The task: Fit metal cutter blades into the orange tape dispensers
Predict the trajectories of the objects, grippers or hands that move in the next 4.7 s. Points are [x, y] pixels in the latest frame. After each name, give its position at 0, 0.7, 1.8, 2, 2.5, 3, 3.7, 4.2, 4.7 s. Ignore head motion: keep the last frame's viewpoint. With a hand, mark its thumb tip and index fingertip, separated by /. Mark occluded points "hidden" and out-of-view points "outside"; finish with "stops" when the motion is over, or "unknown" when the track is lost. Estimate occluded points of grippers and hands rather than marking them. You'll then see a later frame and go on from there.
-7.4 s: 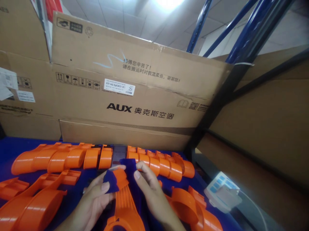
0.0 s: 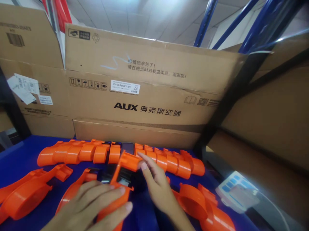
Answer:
orange tape dispenser: [116, 196] [119, 190] [116, 188] [115, 187] [120, 190] [120, 191] [123, 195] [107, 184] [111, 187]
metal cutter blade: hidden hidden hidden [134, 169] [144, 156] [143, 156] [133, 153] [120, 145] [122, 147]
left hand: [111, 209]/[135, 209] [126, 162]/[129, 163] unknown
right hand: [142, 163]/[138, 155] [143, 162]/[140, 162] [127, 188]/[126, 187] [141, 170]/[141, 173] [150, 154]/[150, 155] [149, 155]/[149, 156] [148, 162]/[137, 156] [141, 164]/[138, 172] [139, 168]/[136, 180]

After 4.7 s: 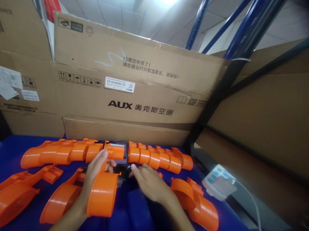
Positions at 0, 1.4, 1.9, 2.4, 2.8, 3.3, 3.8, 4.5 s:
orange tape dispenser: [105, 185] [124, 196] [121, 196] [113, 194] [113, 193] [114, 193] [118, 193] [119, 194]
metal cutter blade: [116, 145] [126, 156] [125, 155] [120, 151] [120, 151] [119, 150] [122, 153] [123, 155]
black roller: hidden [129, 161] [125, 160] [120, 155] [120, 155] [119, 155] [122, 158] [123, 160]
small blue side cap: hidden hidden hidden hidden hidden hidden [139, 159] [133, 167]
left hand: [109, 151]/[110, 157] [127, 170]/[122, 153] [127, 166]/[122, 156] [119, 159]/[115, 153] [119, 159]/[115, 153] [119, 159]/[116, 153] [123, 162]/[118, 154] [124, 163]/[119, 156]
right hand: [133, 165]/[130, 177] [135, 166]/[131, 154] [139, 166]/[132, 157] [145, 166]/[146, 170] [144, 177]/[145, 174] [143, 174]/[144, 174] [141, 156]/[143, 160] [135, 169]/[136, 173]

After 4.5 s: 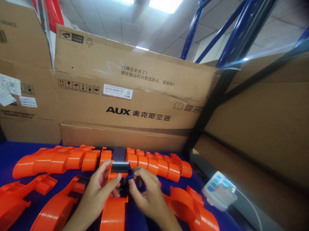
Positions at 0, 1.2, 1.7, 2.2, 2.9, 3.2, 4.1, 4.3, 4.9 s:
orange tape dispenser: [115, 205] [113, 212] [104, 198] [105, 199] [111, 201] [114, 196] [123, 180] [123, 179] [121, 180]
small blue side cap: [130, 175] [128, 183] [105, 159] [106, 161] [110, 167] [110, 168] [109, 171] [109, 171] [108, 174]
blue plastic cover: hidden hidden hidden hidden [127, 180] [125, 178] [130, 166] [130, 166] [128, 170]
left hand: [121, 172]/[116, 163] [128, 183]/[131, 168] [104, 157]/[116, 156] [104, 159]/[116, 157] [109, 165]/[116, 158] unknown
right hand: [132, 177]/[133, 182] [130, 176]/[131, 171] [124, 187]/[130, 191] [124, 197]/[127, 205] [134, 170]/[134, 174] [130, 175]/[130, 173] [137, 172]/[136, 160] [137, 171]/[135, 161] [133, 178]/[134, 159]

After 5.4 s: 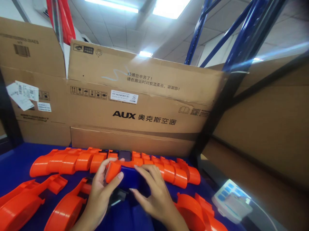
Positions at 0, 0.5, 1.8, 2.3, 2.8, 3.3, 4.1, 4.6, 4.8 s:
orange tape dispenser: [121, 172] [120, 172] [89, 174] [65, 192] [45, 208] stops
blue plastic cover: [131, 179] [131, 179] [109, 169] hidden hidden hidden hidden hidden hidden
orange tape dispenser: [84, 160] [84, 160] [84, 160] [84, 160] [84, 160] [84, 160] [133, 200] [127, 207] [111, 199]
left hand: [121, 172]/[113, 157] [121, 171]/[114, 160] [85, 178]/[82, 157] unknown
right hand: [135, 186]/[135, 165] [134, 187]/[134, 166] [154, 177]/[138, 168] [158, 172]/[142, 169] [157, 175]/[141, 174] [159, 173]/[143, 172] [148, 164]/[141, 158] [146, 165]/[139, 165] [136, 177]/[136, 180]

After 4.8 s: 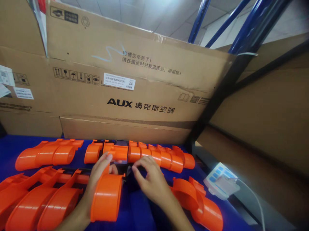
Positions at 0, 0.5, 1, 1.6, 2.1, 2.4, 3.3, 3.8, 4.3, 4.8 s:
orange tape dispenser: [108, 189] [109, 187] [113, 189] [117, 193] [119, 193] [121, 193] [118, 194] [119, 194] [123, 195] [120, 194]
metal cutter blade: hidden hidden [135, 167] [140, 154] [140, 153] [141, 154] [142, 156] [142, 156] [139, 156] [135, 152]
left hand: [114, 153]/[117, 165] [112, 155]/[114, 160] [115, 154]/[114, 149] [119, 157]/[116, 148] [121, 158]/[117, 148] [121, 158]/[118, 149] [121, 159]/[120, 149] [122, 159]/[120, 149] [124, 163]/[122, 151] [120, 159]/[118, 149]
right hand: [134, 165]/[133, 169] [127, 179]/[126, 181] [140, 160]/[141, 163] [144, 155]/[143, 151] [144, 156]/[144, 152] [145, 155]/[144, 151] [146, 155]/[145, 151] [145, 155]/[144, 152] [142, 158]/[140, 154] [145, 159]/[142, 151]

